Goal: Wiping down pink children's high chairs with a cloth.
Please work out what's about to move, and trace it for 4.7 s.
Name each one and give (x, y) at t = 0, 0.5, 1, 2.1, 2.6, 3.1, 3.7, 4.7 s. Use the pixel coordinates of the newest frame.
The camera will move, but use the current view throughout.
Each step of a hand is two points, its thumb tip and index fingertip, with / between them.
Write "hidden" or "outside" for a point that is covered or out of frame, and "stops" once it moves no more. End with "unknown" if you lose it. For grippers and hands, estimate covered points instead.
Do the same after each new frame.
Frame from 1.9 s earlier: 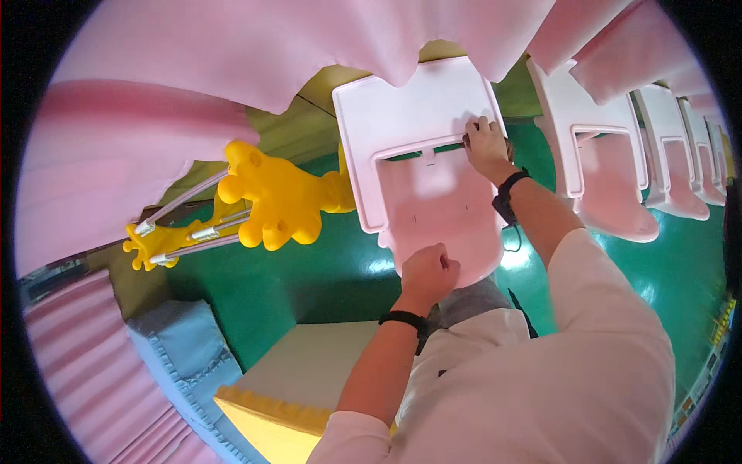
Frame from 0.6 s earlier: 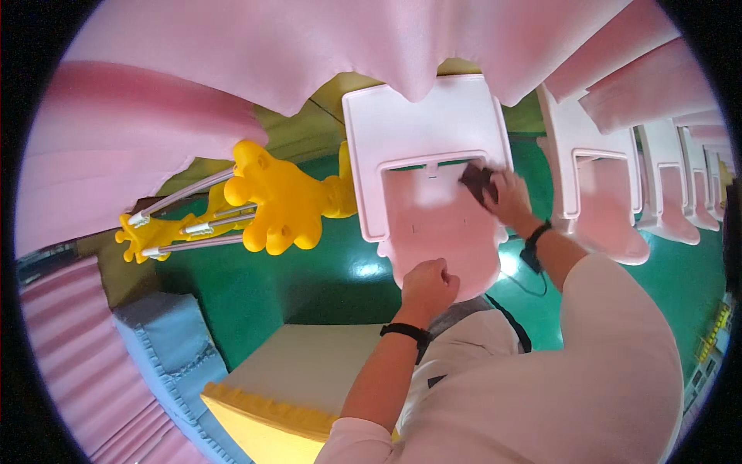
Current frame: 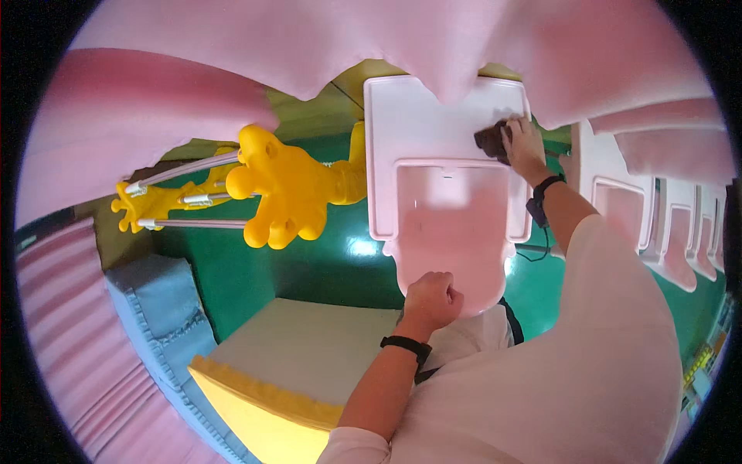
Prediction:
dark brown cloth: (495, 140) (488, 156) (504, 172) (427, 138) (500, 137) (495, 136) (450, 139) (504, 148)
right hand: (503, 132)/(508, 124) (500, 168)/(507, 154) (512, 172)/(512, 146) (435, 139)/(431, 98) (506, 127)/(515, 97) (489, 124)/(508, 102) (454, 135)/(452, 101) (504, 146)/(501, 113)

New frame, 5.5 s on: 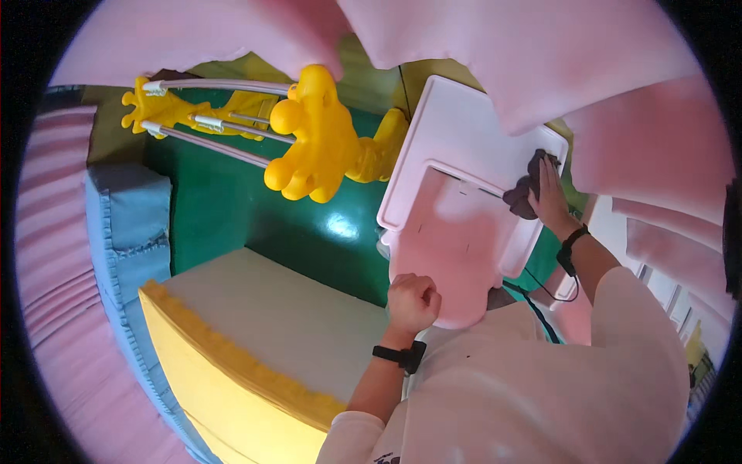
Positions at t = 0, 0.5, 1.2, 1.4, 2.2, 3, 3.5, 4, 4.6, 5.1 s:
dark brown cloth: (529, 189) (475, 154) (467, 148) (521, 178) (522, 186) (520, 190) (467, 159) (483, 162) (518, 191) (525, 166)
right hand: (530, 188)/(541, 158) (481, 149)/(491, 119) (469, 152)/(489, 117) (519, 182)/(544, 154) (518, 192)/(545, 165) (519, 197)/(543, 169) (466, 168)/(487, 131) (479, 166)/(500, 132) (518, 184)/(548, 166) (530, 147)/(557, 138)

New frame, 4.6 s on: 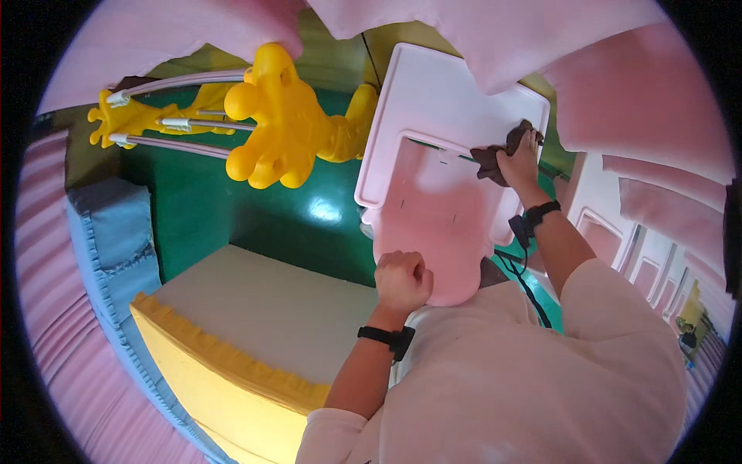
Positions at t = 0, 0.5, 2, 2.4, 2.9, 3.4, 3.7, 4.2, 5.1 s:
dark brown cloth: (502, 157) (507, 131) (518, 142) (517, 137) (484, 126) (505, 127) (477, 117) (450, 106) (410, 103)
right hand: (501, 149)/(531, 129) (511, 111)/(539, 101) (519, 131)/(539, 111) (516, 113)/(537, 99) (483, 118)/(485, 85) (505, 97)/(527, 87) (482, 86)/(491, 73) (450, 80)/(461, 61) (405, 83)/(400, 67)

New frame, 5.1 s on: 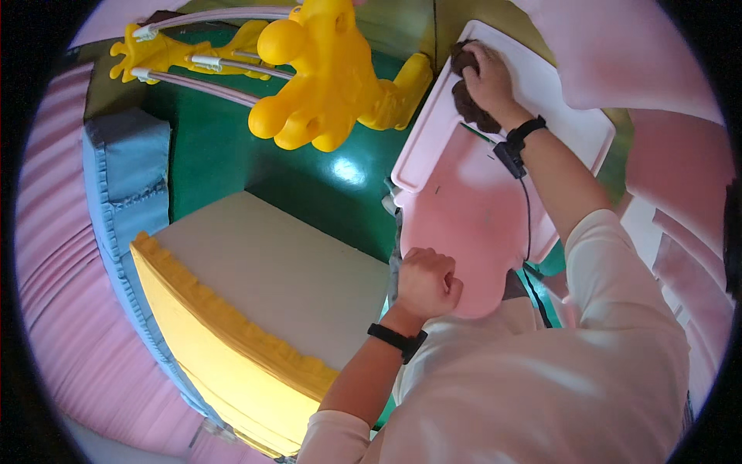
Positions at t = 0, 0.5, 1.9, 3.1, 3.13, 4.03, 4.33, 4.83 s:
dark brown cloth: (467, 88) (456, 112) (466, 68) (476, 73) (487, 59) (402, 181) (415, 192) (520, 92)
right hand: (467, 65)/(465, 47) (452, 125)/(450, 86) (467, 40)/(476, 33) (476, 58)/(477, 47) (479, 54)/(480, 43) (408, 180)/(410, 168) (419, 182)/(421, 172) (522, 61)/(531, 56)

